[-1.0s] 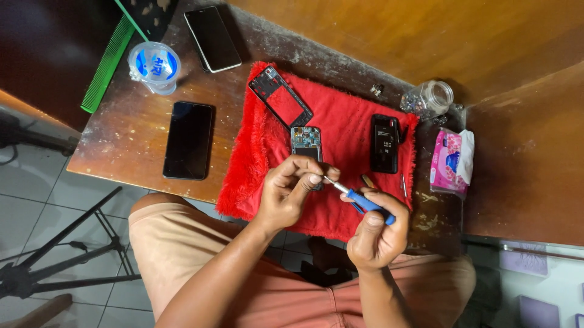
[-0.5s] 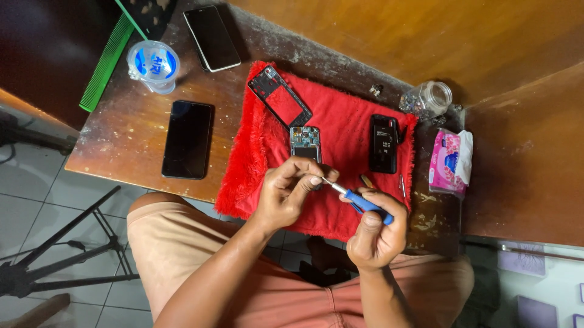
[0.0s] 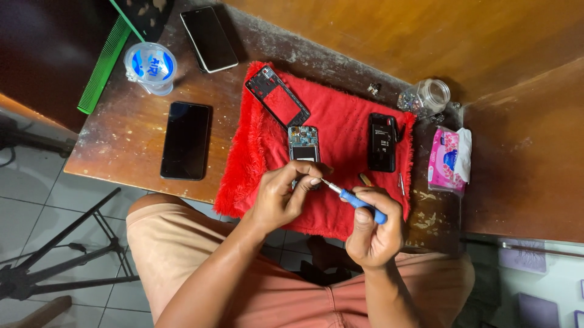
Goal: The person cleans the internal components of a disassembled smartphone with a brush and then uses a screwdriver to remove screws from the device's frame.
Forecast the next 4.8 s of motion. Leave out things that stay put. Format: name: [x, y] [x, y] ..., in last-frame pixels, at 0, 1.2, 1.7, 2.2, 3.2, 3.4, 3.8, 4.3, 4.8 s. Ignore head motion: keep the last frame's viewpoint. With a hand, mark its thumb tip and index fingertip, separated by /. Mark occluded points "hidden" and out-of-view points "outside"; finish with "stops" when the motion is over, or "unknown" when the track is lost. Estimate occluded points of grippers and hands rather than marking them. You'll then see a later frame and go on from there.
blue-handled screwdriver: [355, 200] [362, 193] [357, 196] [356, 196] [357, 184] [333, 189] [316, 195] stops
left hand: [318, 177]/[320, 175] [320, 175]/[326, 176] [320, 174]/[326, 178] [319, 175]/[324, 177] [286, 157]/[286, 151] [259, 158]/[262, 154] [256, 160]/[262, 156] [258, 162]/[262, 155] [261, 163]/[263, 156]
right hand: [364, 206]/[362, 195] [378, 201]/[368, 189] [370, 204]/[364, 192] [368, 205]/[364, 194] [356, 184]/[364, 178] [328, 189]/[332, 182] [313, 197]/[314, 191] [310, 197]/[311, 192] [308, 197]/[309, 194]

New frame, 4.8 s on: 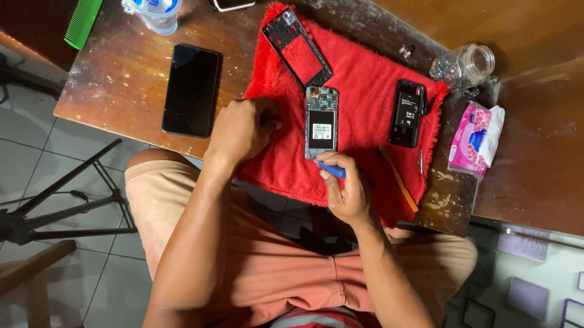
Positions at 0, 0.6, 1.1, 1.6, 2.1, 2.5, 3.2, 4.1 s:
blue-handled screwdriver: [329, 169] [325, 162] [321, 154] [322, 153] [323, 154] [324, 157] [321, 155] [326, 160]
left hand: [275, 125]/[277, 117] [291, 130]/[294, 119] [300, 138]/[310, 130] [319, 160]/[329, 151] [322, 163]/[333, 153] [323, 165]/[333, 156] [324, 170]/[333, 155] [322, 166]/[337, 152]
right hand: [324, 167]/[327, 164] [318, 165]/[322, 157] [322, 157]/[322, 149] [313, 161]/[325, 131] [316, 163]/[327, 141] [314, 162]/[322, 151] [321, 158]/[317, 152] [325, 160]/[318, 156]

